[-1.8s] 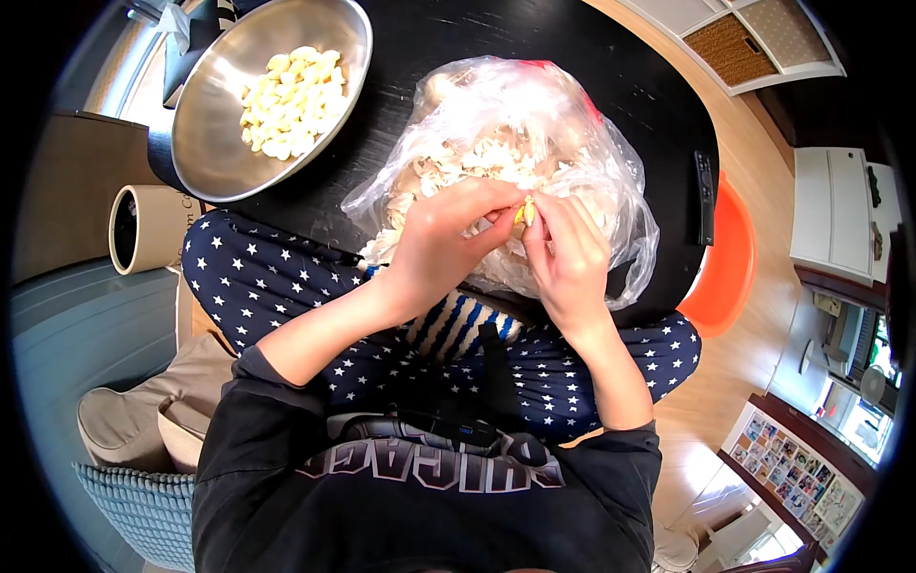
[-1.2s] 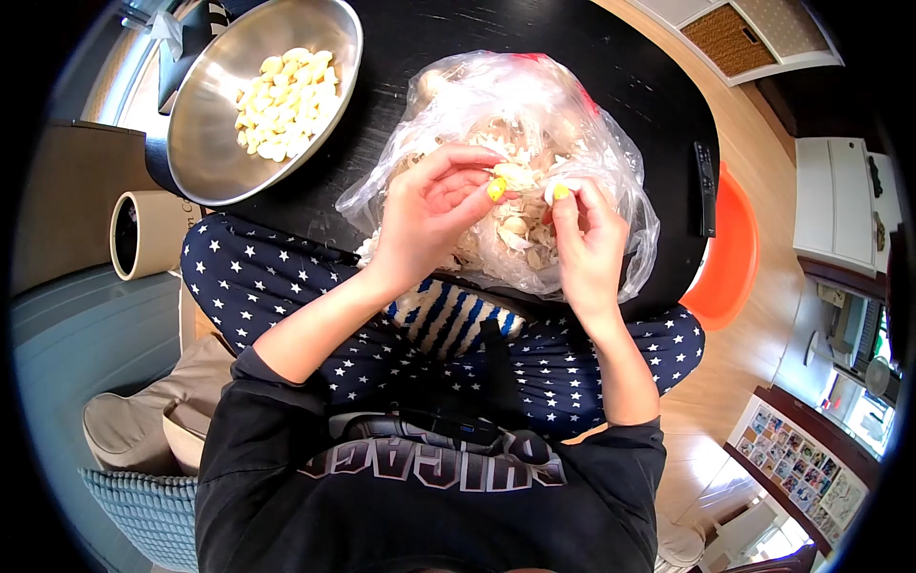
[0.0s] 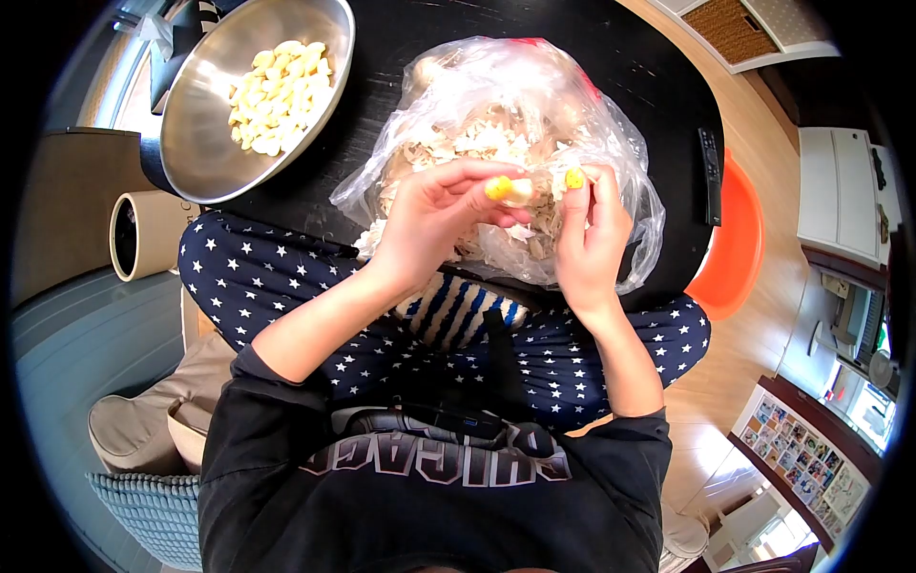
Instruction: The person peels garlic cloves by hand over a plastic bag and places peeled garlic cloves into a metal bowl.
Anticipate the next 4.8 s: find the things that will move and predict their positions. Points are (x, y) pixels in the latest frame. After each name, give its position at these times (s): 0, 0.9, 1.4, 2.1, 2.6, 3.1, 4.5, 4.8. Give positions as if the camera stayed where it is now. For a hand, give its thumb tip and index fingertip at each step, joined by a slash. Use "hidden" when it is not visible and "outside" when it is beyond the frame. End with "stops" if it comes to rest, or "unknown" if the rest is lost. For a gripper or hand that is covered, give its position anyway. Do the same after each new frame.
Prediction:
garlic clove: (518, 191) (517, 179) (509, 178) (519, 178) (509, 183) (527, 172) (517, 180) (512, 191)
left hand: (496, 187)/(518, 172) (499, 188)/(505, 172) (487, 174)/(505, 177) (500, 185)/(507, 169) (493, 198)/(499, 183) (486, 180)/(494, 161) (497, 186)/(500, 169) (502, 200)/(510, 178)
right hand: (572, 179)/(567, 184) (524, 195)/(529, 183) (538, 201)/(543, 193) (528, 199)/(536, 182) (522, 205)/(529, 193) (544, 192)/(534, 168) (517, 204)/(524, 175) (525, 210)/(528, 181)

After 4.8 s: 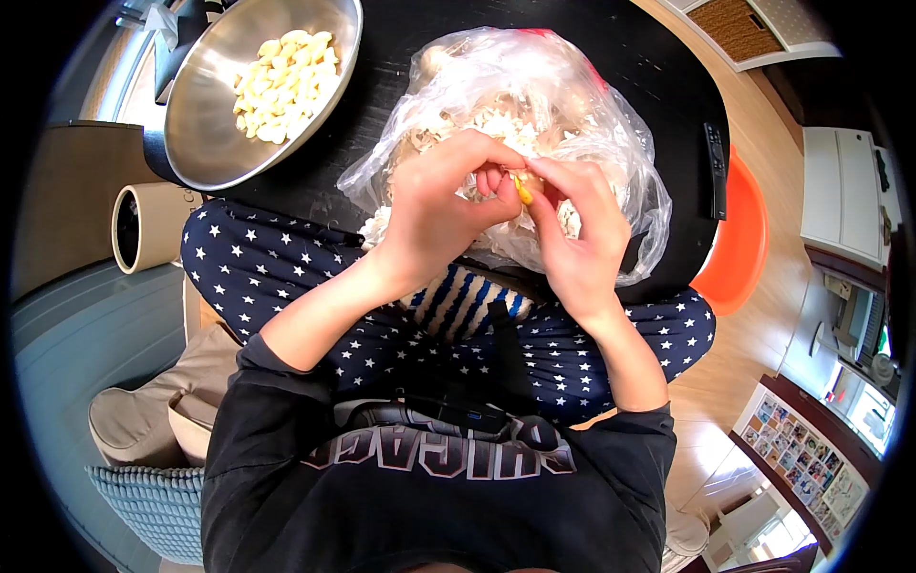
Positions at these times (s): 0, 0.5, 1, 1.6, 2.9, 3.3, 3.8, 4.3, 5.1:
garlic clove: (521, 176) (579, 148) (544, 155) (533, 159) (524, 161) (538, 162) (569, 147) (554, 159) (558, 156)
left hand: (511, 185)/(520, 163) (487, 147)/(491, 127) (507, 155)/(524, 141) (517, 177)/(521, 159) (510, 184)/(510, 172) (512, 171)/(511, 152) (504, 151)/(508, 138) (525, 163)/(533, 147) (534, 168)/(545, 148)
right hand: (534, 196)/(537, 166) (585, 167)/(592, 139) (543, 182)/(558, 143) (539, 184)/(541, 154) (540, 189)/(534, 158) (540, 184)/(555, 154) (586, 160)/(585, 130) (556, 179)/(565, 144) (571, 169)/(567, 158)

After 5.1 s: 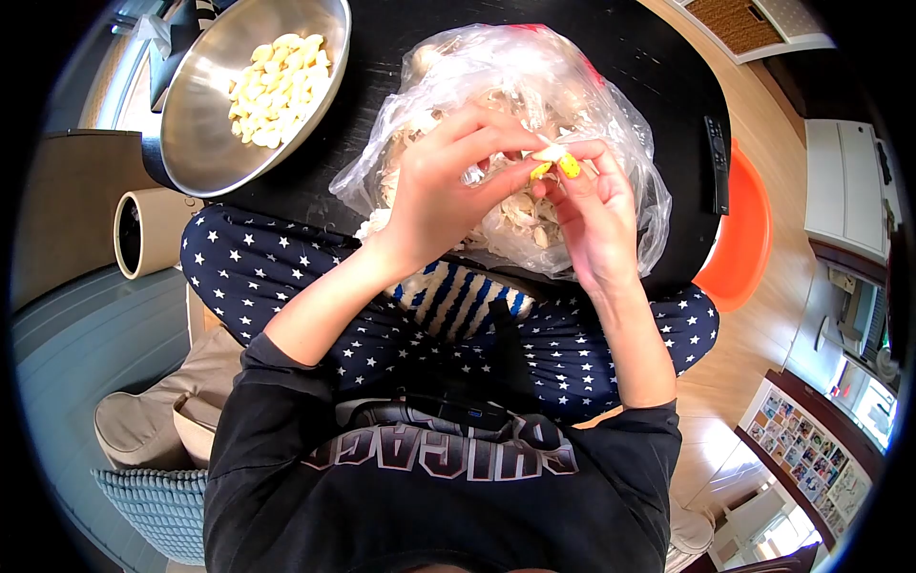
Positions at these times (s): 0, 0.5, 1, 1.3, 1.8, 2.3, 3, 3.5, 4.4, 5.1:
garlic clove: (551, 153) (543, 160) (544, 158) (575, 140) (586, 122) hidden hidden hidden hidden hidden
garlic clove: hidden hidden hidden hidden hidden hidden hidden (539, 177) (522, 180) (513, 183)
left hand: (527, 166)/(537, 146) (511, 173)/(525, 157) (518, 173)/(523, 159) (522, 176)/(526, 163) (501, 157)/(512, 141) (475, 177)/(485, 145) (491, 176)/(490, 167) (489, 184)/(502, 163) (515, 200)/(516, 166) (497, 185)/(512, 170)
right hand: (565, 166)/(561, 155) (554, 179)/(561, 171) (557, 179)/(562, 162) (593, 157)/(587, 140) (581, 145)/(596, 111) (349, 54)/(337, 39) (553, 210)/(548, 199) (550, 199)/(549, 167) (526, 197)/(534, 164) (518, 200)/(526, 178)

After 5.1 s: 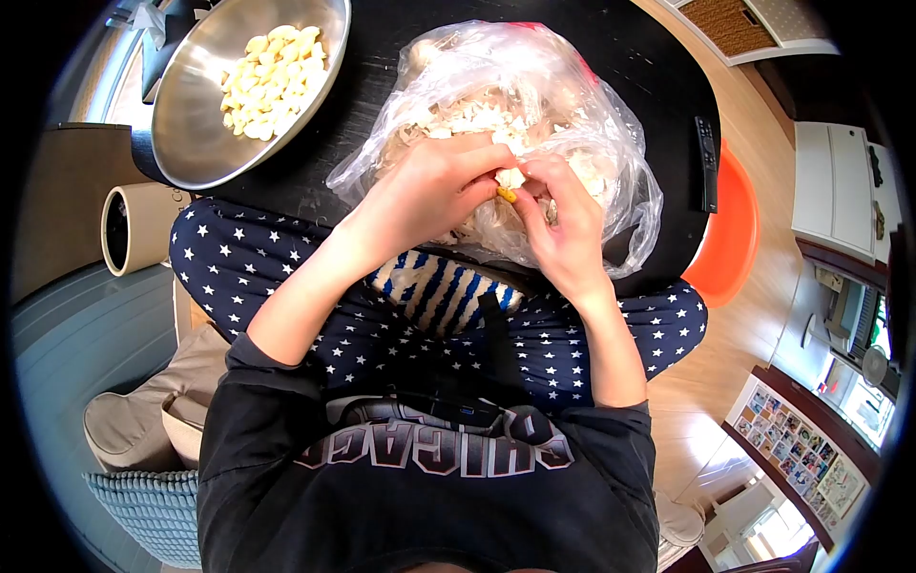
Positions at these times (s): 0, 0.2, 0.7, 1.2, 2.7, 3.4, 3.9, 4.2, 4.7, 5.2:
garlic clove: (510, 178) (505, 177) (514, 168) (553, 156) (559, 120) (516, 111) (508, 108) (511, 101) (467, 82) (523, 109)
left hand: (493, 179)/(509, 164) (492, 183)/(502, 168) (497, 186)/(494, 172) (506, 190)/(503, 174) (483, 112)/(476, 111) (477, 116)/(481, 88) (482, 126)/(494, 100) (487, 119)/(494, 94) (447, 79)/(468, 89) (456, 83)/(494, 108)
right hand: (514, 194)/(523, 172) (510, 191)/(518, 176) (510, 184)/(521, 172) (564, 153)/(555, 151) (577, 118)/(565, 120) (543, 106)/(535, 97) (528, 110)/(533, 111) (537, 106)/(533, 113) (540, 129)/(531, 119) (536, 119)/(532, 97)

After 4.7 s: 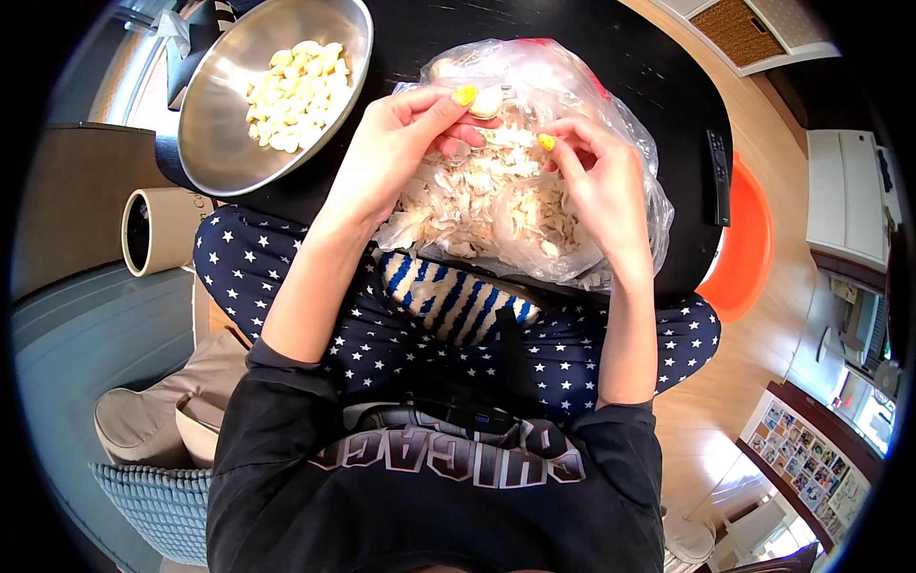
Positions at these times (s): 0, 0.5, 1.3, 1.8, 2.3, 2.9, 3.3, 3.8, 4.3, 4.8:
garlic clove: (485, 102) (538, 128) (552, 129) (529, 127) (524, 127) (521, 122) (513, 114) (527, 124) stops
left hand: (466, 99)/(486, 109) (474, 102)/(510, 126) (496, 150)/(500, 130) (507, 145)/(517, 115) (501, 141)/(515, 114) (506, 138)/(520, 111) (503, 131)/(515, 100) (506, 143)/(520, 118) (507, 138)/(519, 111) (505, 147)/(523, 121)
right hand: (554, 146)/(546, 137) (550, 137)/(546, 116) (565, 143)/(561, 123) (551, 143)/(546, 124) (567, 148)/(566, 131) (541, 142)/(535, 120) (560, 141)/(554, 121) (544, 138)/(549, 125) (553, 132)/(552, 116) (541, 142)/(543, 126)

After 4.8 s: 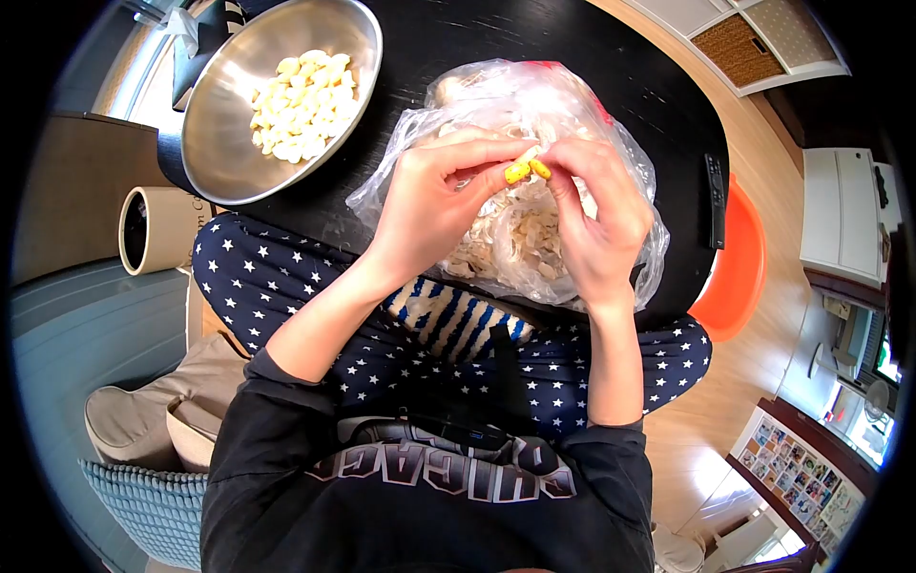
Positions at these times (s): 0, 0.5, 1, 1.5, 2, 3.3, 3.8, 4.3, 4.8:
garlic clove: (530, 155) (528, 157) (526, 161) (526, 159) (502, 143) (500, 143) (513, 154) (502, 145) (521, 170)
left hand: (510, 173)/(528, 148) (510, 173)/(530, 146) (510, 177)/(526, 153) (503, 163)/(521, 145) (483, 139)/(502, 136) (486, 141)/(502, 139) (498, 154)/(510, 147) (481, 139)/(505, 140) (503, 161)/(530, 163)
right hand: (545, 170)/(548, 155) (542, 167)/(550, 153) (539, 174)/(544, 153) (533, 188)/(545, 174) (552, 194)/(553, 188) (528, 213)/(527, 201) (529, 179)/(538, 170) (548, 185)/(552, 183) (542, 182)/(540, 158)

